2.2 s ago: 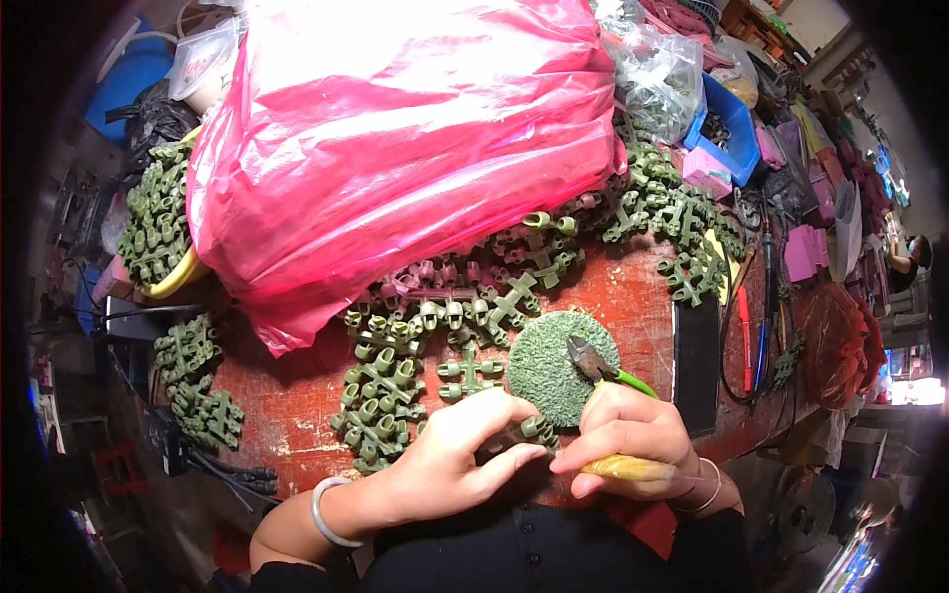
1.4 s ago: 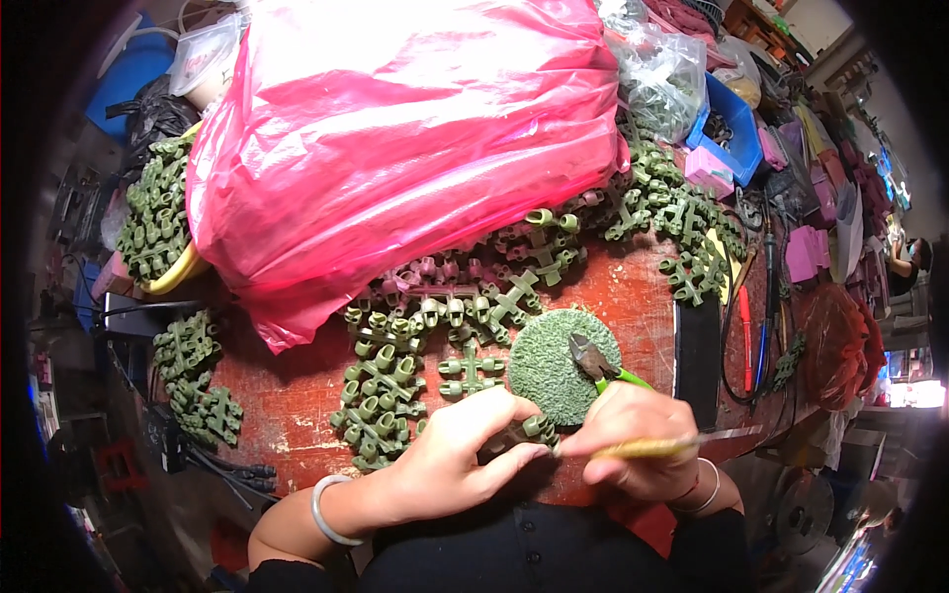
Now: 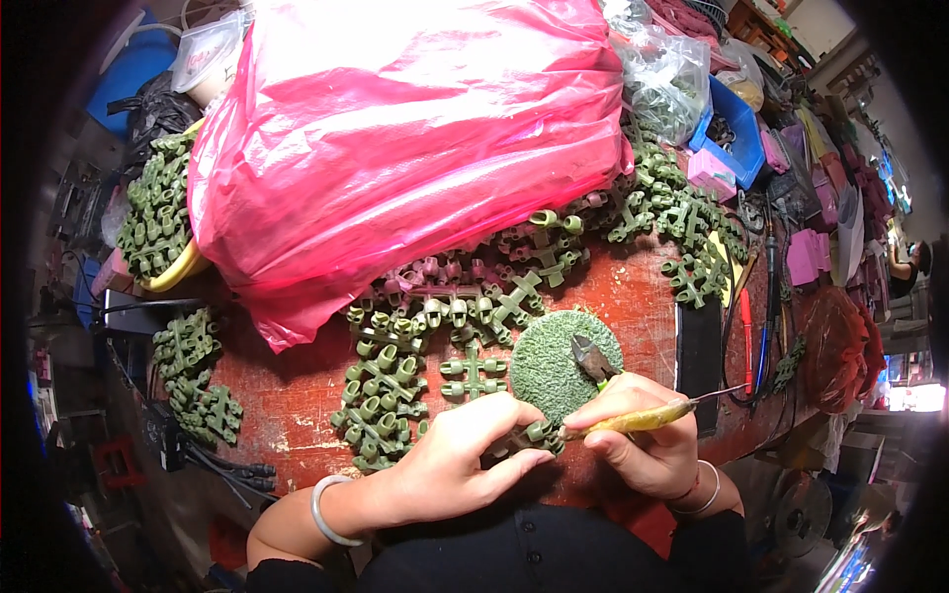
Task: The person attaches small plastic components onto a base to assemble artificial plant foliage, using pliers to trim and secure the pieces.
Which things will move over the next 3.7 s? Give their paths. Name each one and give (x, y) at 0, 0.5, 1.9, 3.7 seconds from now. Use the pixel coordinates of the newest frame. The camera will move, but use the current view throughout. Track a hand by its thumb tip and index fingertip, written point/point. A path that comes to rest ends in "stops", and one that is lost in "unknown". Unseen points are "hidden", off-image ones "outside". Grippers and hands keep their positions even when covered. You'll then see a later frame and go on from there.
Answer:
yellow-handled carving tool: (644, 418) (647, 413) (597, 450) (598, 449)
right hand: (583, 447)/(577, 421) (586, 439)/(581, 418) (552, 470)/(554, 442) (552, 470)/(556, 440)

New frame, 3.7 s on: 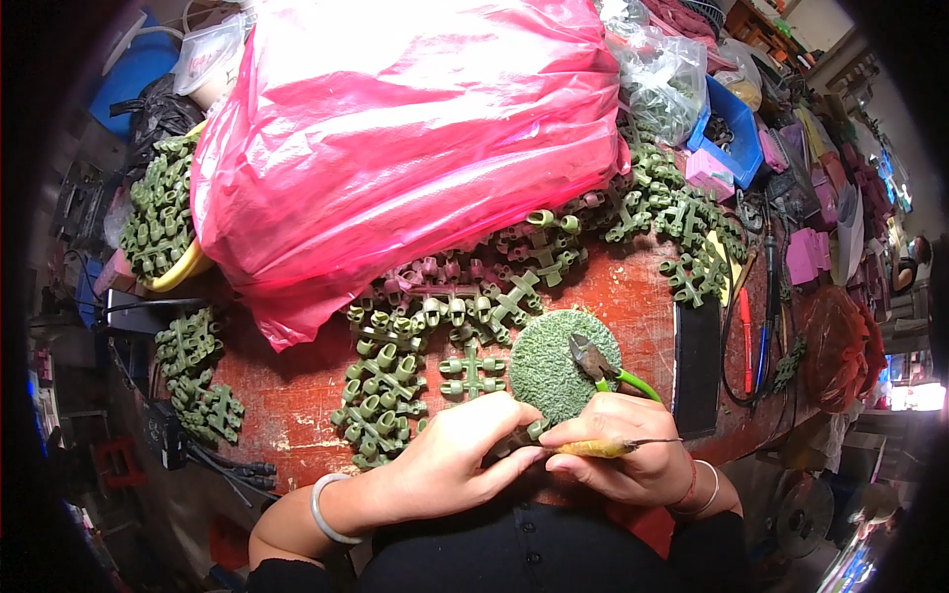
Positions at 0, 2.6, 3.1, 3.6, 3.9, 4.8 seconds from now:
yellow-handled carving tool: (596, 448) (586, 456) (585, 454) (584, 454) (585, 455) (579, 460)

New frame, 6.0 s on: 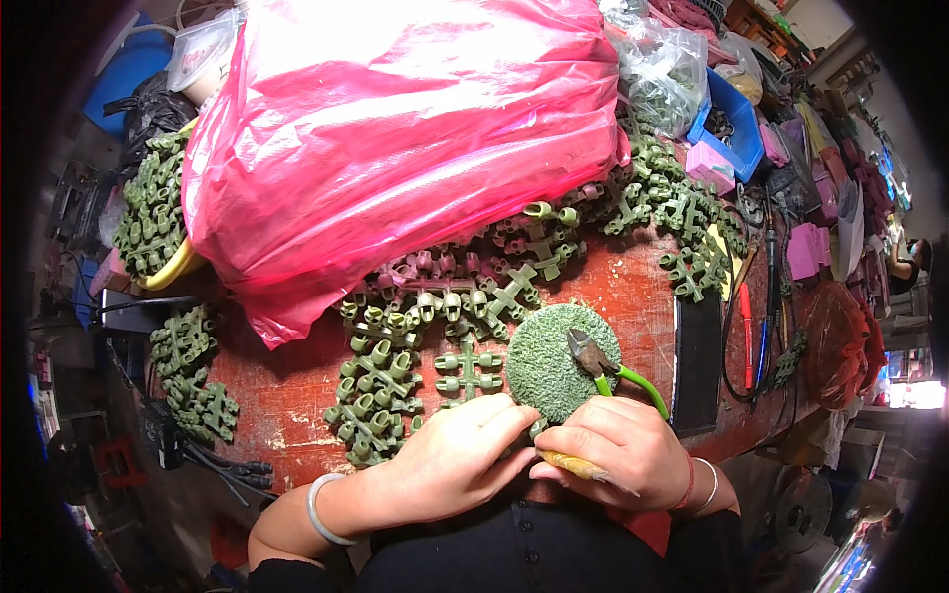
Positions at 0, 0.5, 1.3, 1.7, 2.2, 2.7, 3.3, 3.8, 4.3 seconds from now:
yellow-handled carving tool: (575, 466) (575, 468) (574, 472) (572, 474) (569, 486) (567, 487) (567, 489) (640, 450) (637, 453)
left hand: (528, 458)/(534, 418) (529, 456)/(538, 416) (528, 458)/(538, 417) (527, 458)/(537, 416) (527, 459)/(536, 418) (527, 458)/(536, 416) (526, 458)/(536, 417) (524, 447)/(528, 412) (537, 446)/(551, 392)
right hand: (542, 473)/(544, 441) (542, 472)/(543, 440) (542, 483)/(544, 439) (542, 481)/(542, 439) (551, 474)/(540, 444) (552, 475)/(539, 445) (550, 476)/(539, 445) (566, 451)/(576, 417) (567, 449)/(563, 412)

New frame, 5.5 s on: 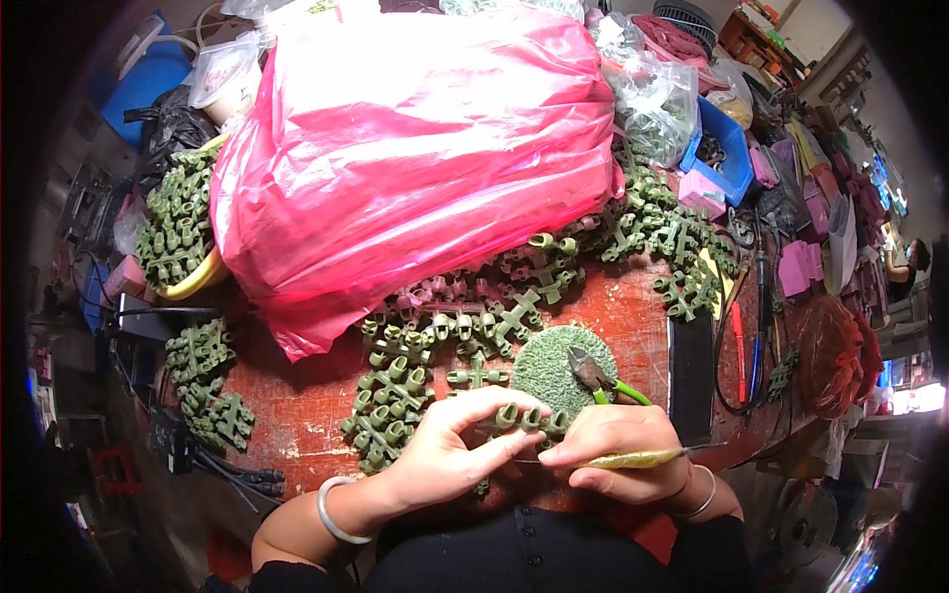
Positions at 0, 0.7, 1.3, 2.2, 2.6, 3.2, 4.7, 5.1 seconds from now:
yellow-handled carving tool: (630, 460) (631, 536) (638, 459) (636, 449) (639, 450) (638, 447) (621, 436) (617, 440)
left hand: (525, 437)/(542, 409) (515, 431)/(535, 402) (521, 446)/(541, 424) (531, 453)/(542, 439) (528, 445)/(544, 431) (530, 445)/(545, 430) unknown
right hand: (564, 473)/(551, 446) (554, 516)/(543, 492) (563, 469)/(559, 439) (567, 470)/(562, 446) (571, 471)/(563, 449) (569, 466)/(561, 444) (567, 451)/(556, 430) (564, 455)/(554, 432)

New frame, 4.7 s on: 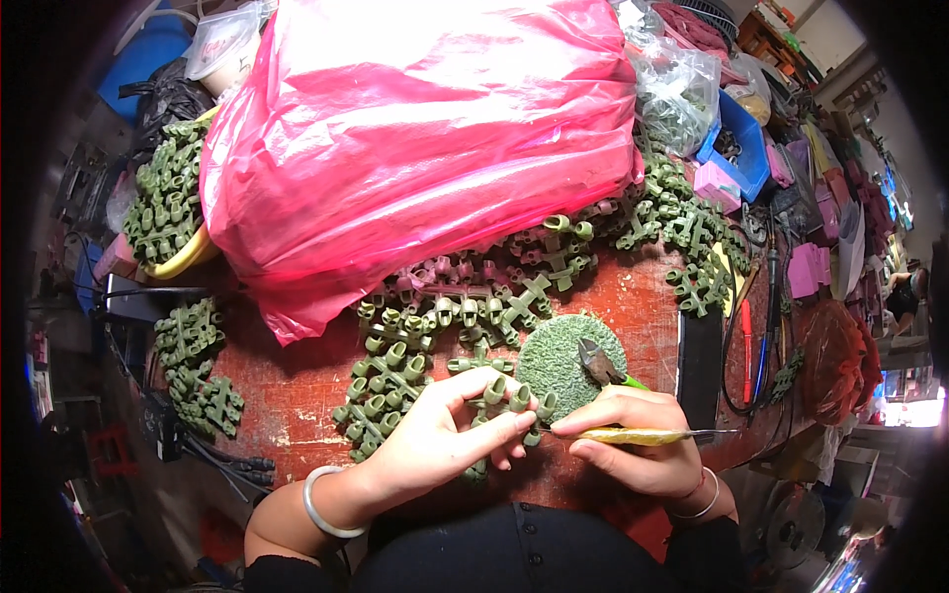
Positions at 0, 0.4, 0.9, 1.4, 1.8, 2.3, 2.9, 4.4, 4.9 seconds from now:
yellow-handled carving tool: (630, 436) (626, 439) (614, 454) (612, 456) (608, 462) (610, 462) (612, 461) (627, 456) (623, 456)
right hand: (573, 448)/(563, 427) (569, 453)/(561, 428) (558, 462)/(551, 430) stops

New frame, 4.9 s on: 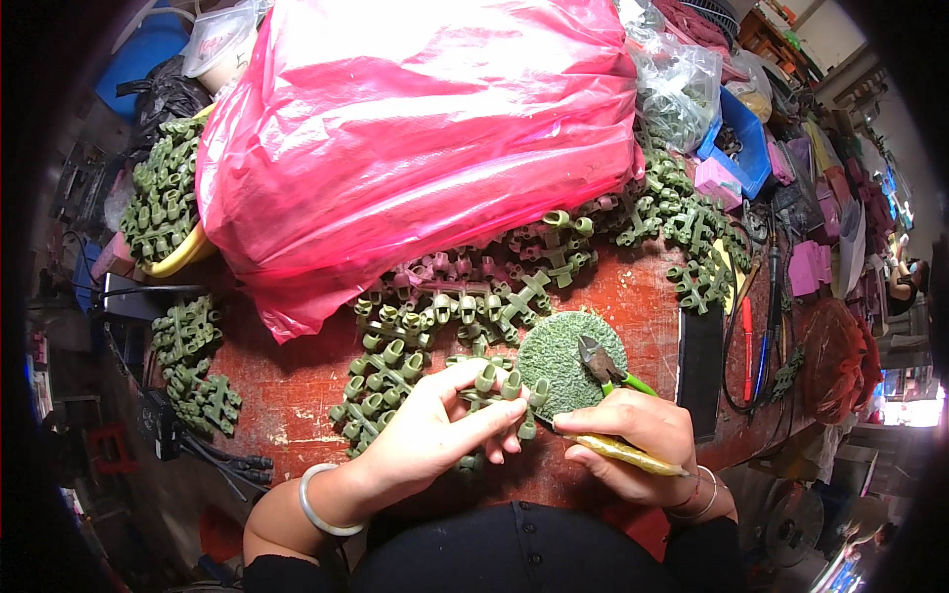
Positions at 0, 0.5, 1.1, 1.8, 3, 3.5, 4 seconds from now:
yellow-handled carving tool: (623, 454) (620, 454) (623, 452) hidden hidden (613, 465) (610, 468)

